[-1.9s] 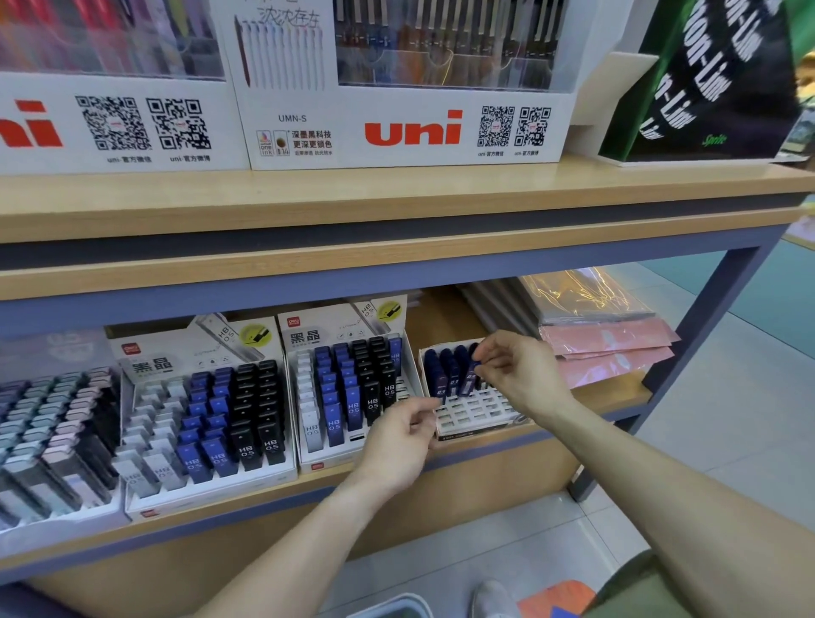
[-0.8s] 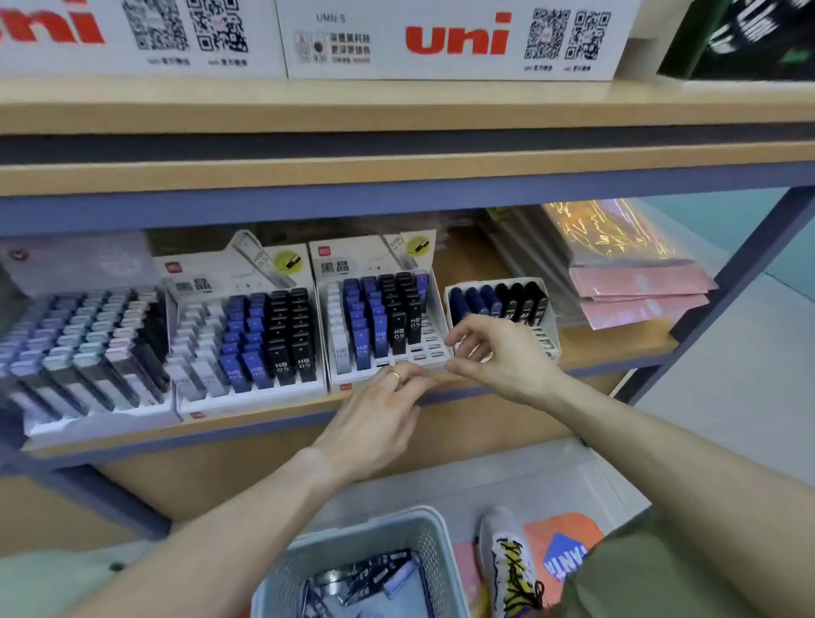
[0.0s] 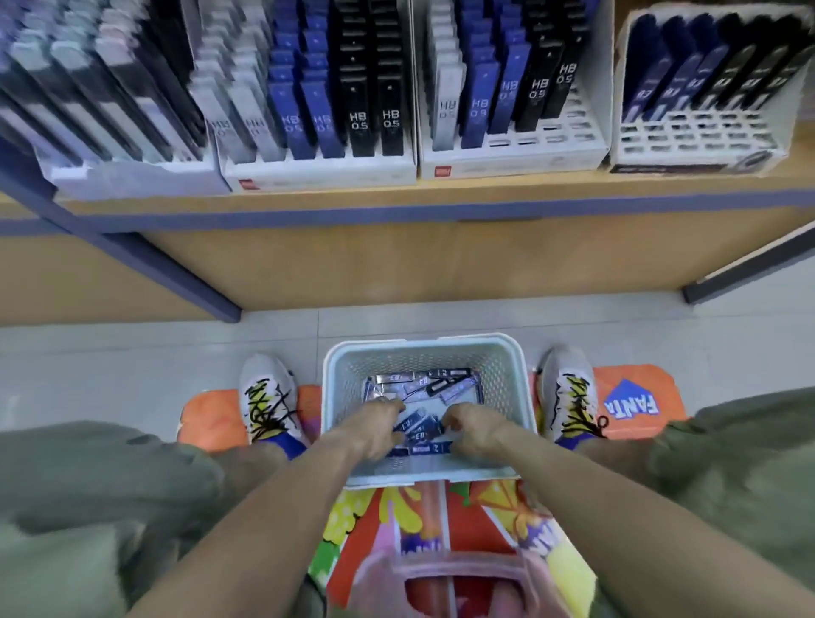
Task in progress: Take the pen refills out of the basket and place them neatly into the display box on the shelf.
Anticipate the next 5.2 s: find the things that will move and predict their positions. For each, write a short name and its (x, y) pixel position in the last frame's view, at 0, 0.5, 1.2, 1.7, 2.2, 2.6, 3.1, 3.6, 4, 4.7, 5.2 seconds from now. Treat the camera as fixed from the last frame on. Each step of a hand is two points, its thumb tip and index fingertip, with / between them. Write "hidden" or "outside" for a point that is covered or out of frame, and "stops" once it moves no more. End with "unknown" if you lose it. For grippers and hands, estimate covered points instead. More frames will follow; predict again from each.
bunch of blue refill cases: hidden (433, 430) (440, 437) (435, 438) (426, 403) (430, 324) (498, 16) (522, 10) (529, 9) (530, 13) outside
blue refill case: hidden hidden hidden hidden hidden (477, 331) (611, 5) outside outside outside outside
left hand: (405, 434)/(400, 404) (421, 438)/(411, 408) (424, 445)/(427, 419) (430, 446)/(426, 427) (430, 422)/(425, 422) (445, 355)/(432, 349) (589, 48)/(542, 77) (609, 38)/(562, 69) (621, 23)/(578, 53) (617, 34)/(586, 63) (618, 10)/(602, 22)
right hand: (457, 441)/(445, 426) (456, 440)/(455, 428) (454, 443)/(452, 424) (446, 448)/(446, 436) (452, 413)/(447, 401) (488, 345)/(478, 324) (610, 14)/outside outside outside outside outside

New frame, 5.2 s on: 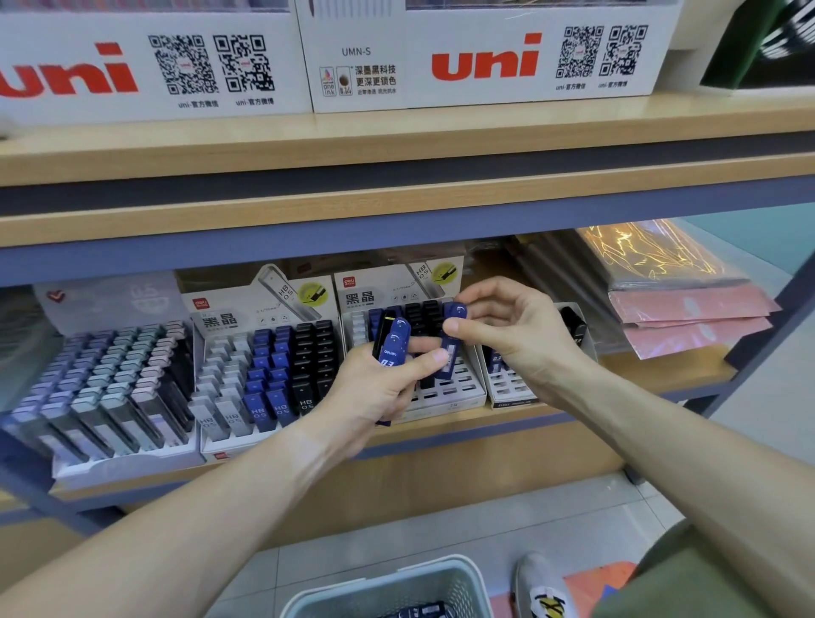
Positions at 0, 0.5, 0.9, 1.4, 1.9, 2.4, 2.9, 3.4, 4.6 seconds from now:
bunch of blue refill cases: (391, 347) (390, 345) (393, 343) (426, 346) (475, 392) (480, 391) (484, 390) (472, 390) (467, 402)
blue refill case: (450, 340) (443, 341) (443, 339) (500, 323) (539, 341) (533, 344) (534, 344) hidden hidden
blue refill case: hidden hidden hidden hidden hidden hidden hidden (484, 379) (502, 356)
left hand: (441, 353)/(441, 349) (437, 350)/(435, 356) (440, 349)/(437, 354) (463, 344)/(464, 362) (485, 368)/(498, 377) (499, 365)/(490, 373) (505, 359)/(499, 377) (494, 353)/(496, 378) (477, 380)/(483, 388)
right hand: (449, 327)/(458, 303) (449, 329)/(447, 301) (448, 325)/(444, 289) (513, 313)/(512, 294) (550, 337)/(546, 325) (547, 344)/(542, 332) (546, 347)/(546, 326) (502, 352)/(500, 340) (513, 350)/(506, 342)

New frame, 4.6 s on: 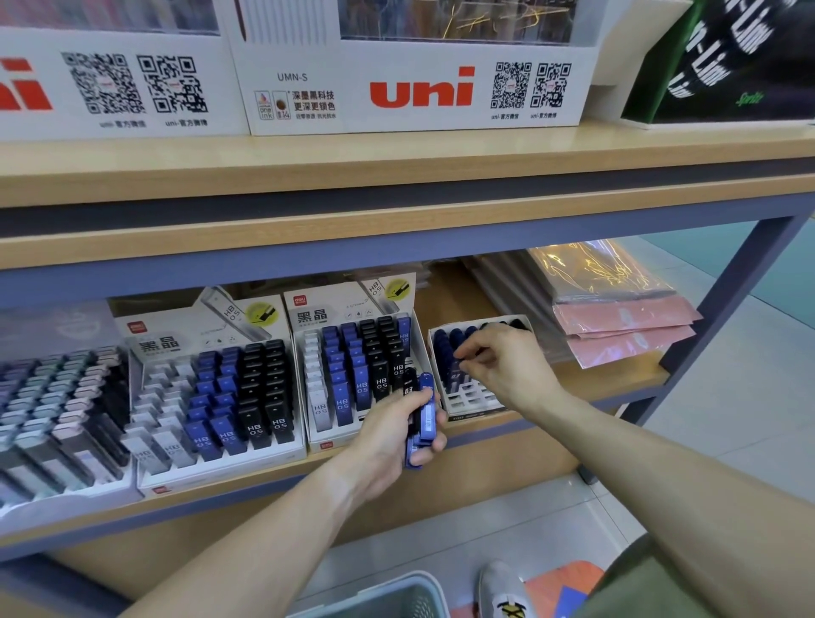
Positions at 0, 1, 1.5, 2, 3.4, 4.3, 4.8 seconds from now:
blue refill case: hidden (438, 384) (483, 354) (470, 367) hidden hidden hidden
left hand: (430, 395)/(436, 404) (433, 383)/(441, 386) (431, 399)/(446, 405) (435, 395)/(455, 391) (427, 399)/(450, 408) (443, 396)/(459, 389) (445, 395)/(460, 388)
right hand: (465, 364)/(458, 357) (451, 365)/(455, 352) (493, 353)/(493, 343) (482, 361)/(479, 351) (503, 359)/(499, 349) (496, 362)/(492, 355) (495, 364)/(495, 356)

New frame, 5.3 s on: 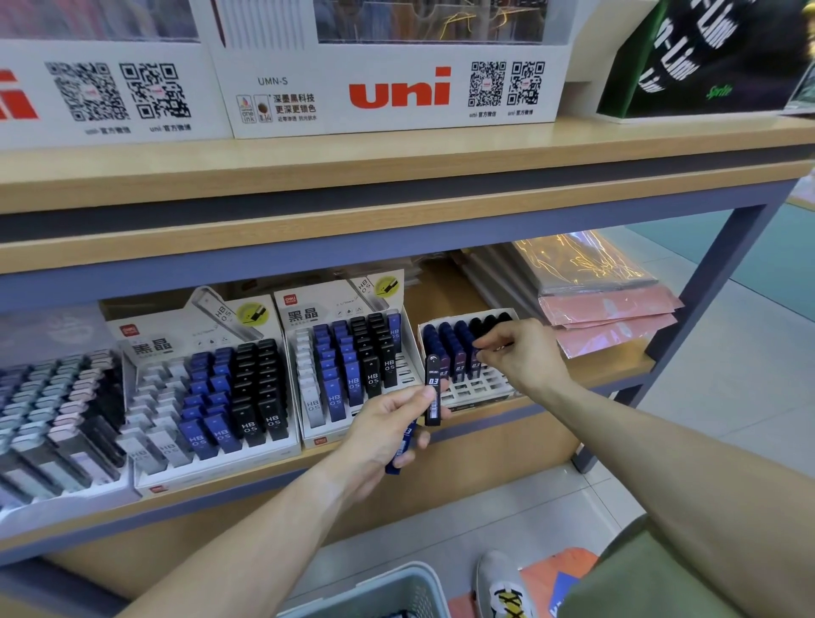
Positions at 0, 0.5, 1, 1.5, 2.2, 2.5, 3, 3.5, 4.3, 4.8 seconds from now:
bunch of blue refill cases: (420, 410) (408, 438) hidden hidden hidden hidden hidden hidden hidden hidden
black refill case: (433, 389) (444, 384) (506, 338) (490, 345) (490, 344) (492, 344) hidden hidden hidden hidden
blue refill case: hidden hidden (421, 407) (435, 401) (440, 397) (430, 396) (433, 398) (453, 379) (448, 371) (445, 370)
left hand: (432, 390)/(447, 387) (442, 385)/(453, 387) (422, 389)/(447, 358) (435, 385)/(440, 374) (439, 383)/(431, 372) (430, 382)/(421, 370) (432, 391)/(429, 370) (440, 389)/(432, 365) (436, 418)/(436, 378) (433, 420)/(433, 378)
right hand: (480, 355)/(475, 348) (454, 362)/(448, 340) (513, 324)/(508, 311) (497, 339)/(488, 331) (497, 348)/(488, 343) (505, 349)/(493, 346) (481, 348)/(477, 340) (456, 360)/(453, 347) (455, 367)/(453, 357) (448, 373)/(447, 352)

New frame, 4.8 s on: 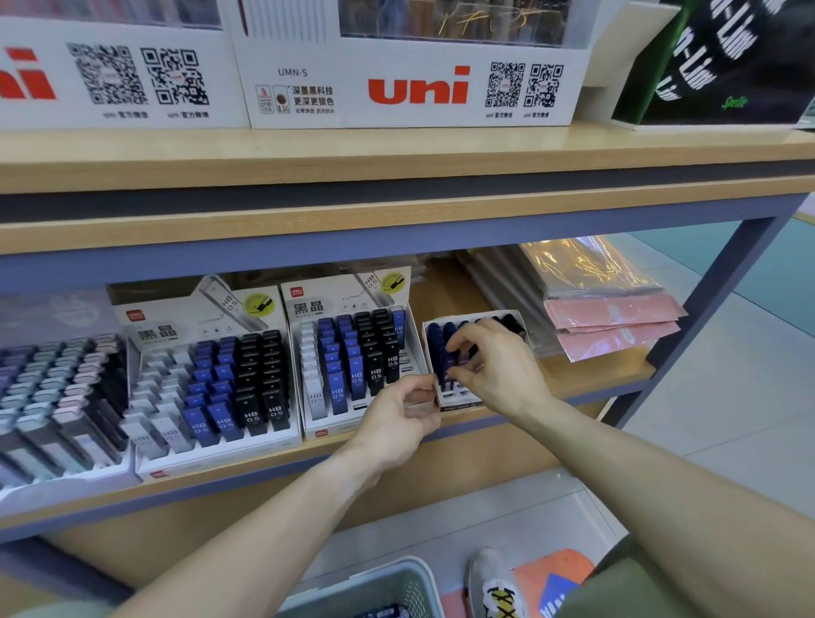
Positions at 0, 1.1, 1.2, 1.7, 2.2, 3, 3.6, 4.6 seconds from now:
left hand: (435, 418)/(436, 377) outside outside outside outside/(337, 612) outside outside outside
right hand: (451, 372)/(451, 352) outside outside outside/(371, 611) outside outside outside outside

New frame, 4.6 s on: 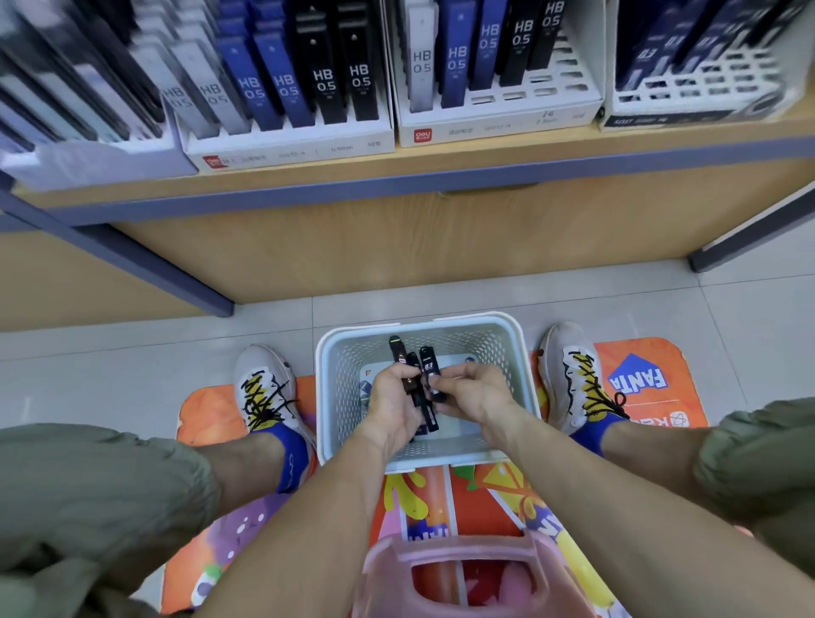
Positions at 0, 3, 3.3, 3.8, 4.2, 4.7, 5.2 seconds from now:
bunch of black refill cases: (416, 385) outside outside outside outside outside outside
left hand: (416, 375)/(431, 374) outside outside outside outside outside outside
right hand: (429, 383)/(439, 378) outside outside outside outside outside outside

